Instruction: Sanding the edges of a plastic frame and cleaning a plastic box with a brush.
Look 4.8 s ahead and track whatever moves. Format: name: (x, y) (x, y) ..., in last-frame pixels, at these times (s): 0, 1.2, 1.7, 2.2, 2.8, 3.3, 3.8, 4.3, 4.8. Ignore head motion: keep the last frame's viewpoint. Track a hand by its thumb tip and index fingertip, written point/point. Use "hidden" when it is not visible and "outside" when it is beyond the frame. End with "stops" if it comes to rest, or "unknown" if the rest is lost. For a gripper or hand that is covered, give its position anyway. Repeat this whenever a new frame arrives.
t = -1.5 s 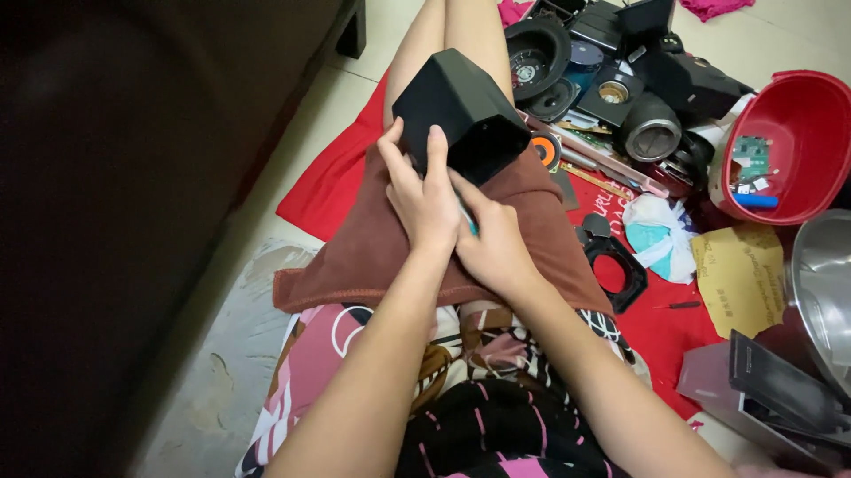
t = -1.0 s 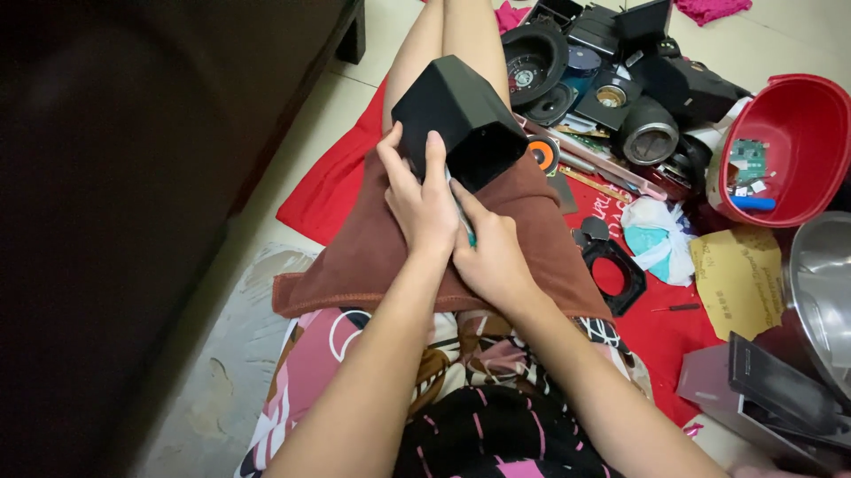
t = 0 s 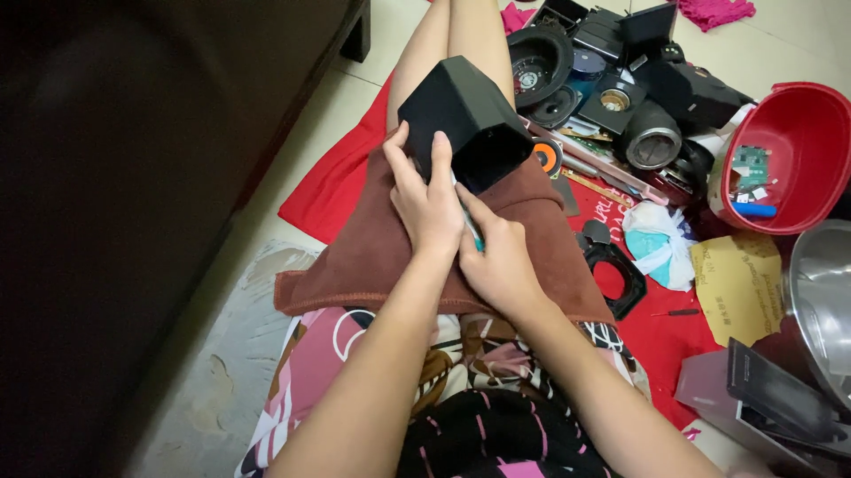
teal and white toothbrush: (465, 215) hidden (465, 202) (464, 203) (466, 205) (492, 199) (492, 194) (465, 201) (469, 212)
right hand: (466, 230)/(454, 184) (470, 263)/(457, 216) (473, 248)/(464, 207) (464, 223)/(456, 183) (464, 212)/(455, 174) (489, 204)/(489, 154) (482, 201)/(482, 150) (472, 197)/(449, 186) (468, 210)/(450, 199)

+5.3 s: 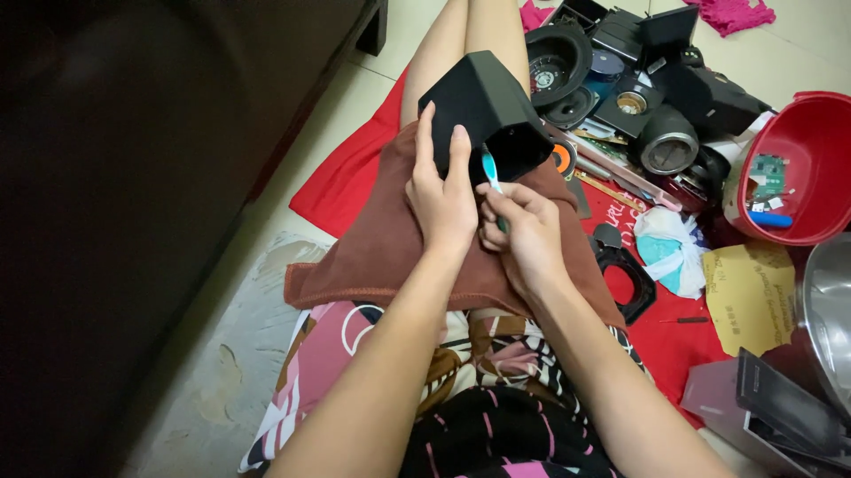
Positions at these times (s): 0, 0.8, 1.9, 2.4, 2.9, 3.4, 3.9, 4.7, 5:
teal and white toothbrush: (496, 187) (493, 202) (510, 195) (532, 181) (501, 195) (513, 190) (493, 199) (486, 199) (488, 214)
left hand: (459, 128)/(432, 101) (458, 128)/(432, 101) (456, 127)/(430, 103) (460, 173)/(427, 128) (455, 174)/(429, 127) (454, 172)/(429, 128) (454, 172)/(429, 127) (449, 174)/(425, 122) (460, 165)/(426, 122)
right hand: (491, 189)/(477, 183) (491, 205)/(487, 204) (499, 208)/(498, 208) (517, 198)/(516, 197) (504, 199)/(498, 199) (511, 200)/(508, 195) (498, 211)/(491, 206) (492, 216)/(482, 199) (487, 226)/(478, 207)

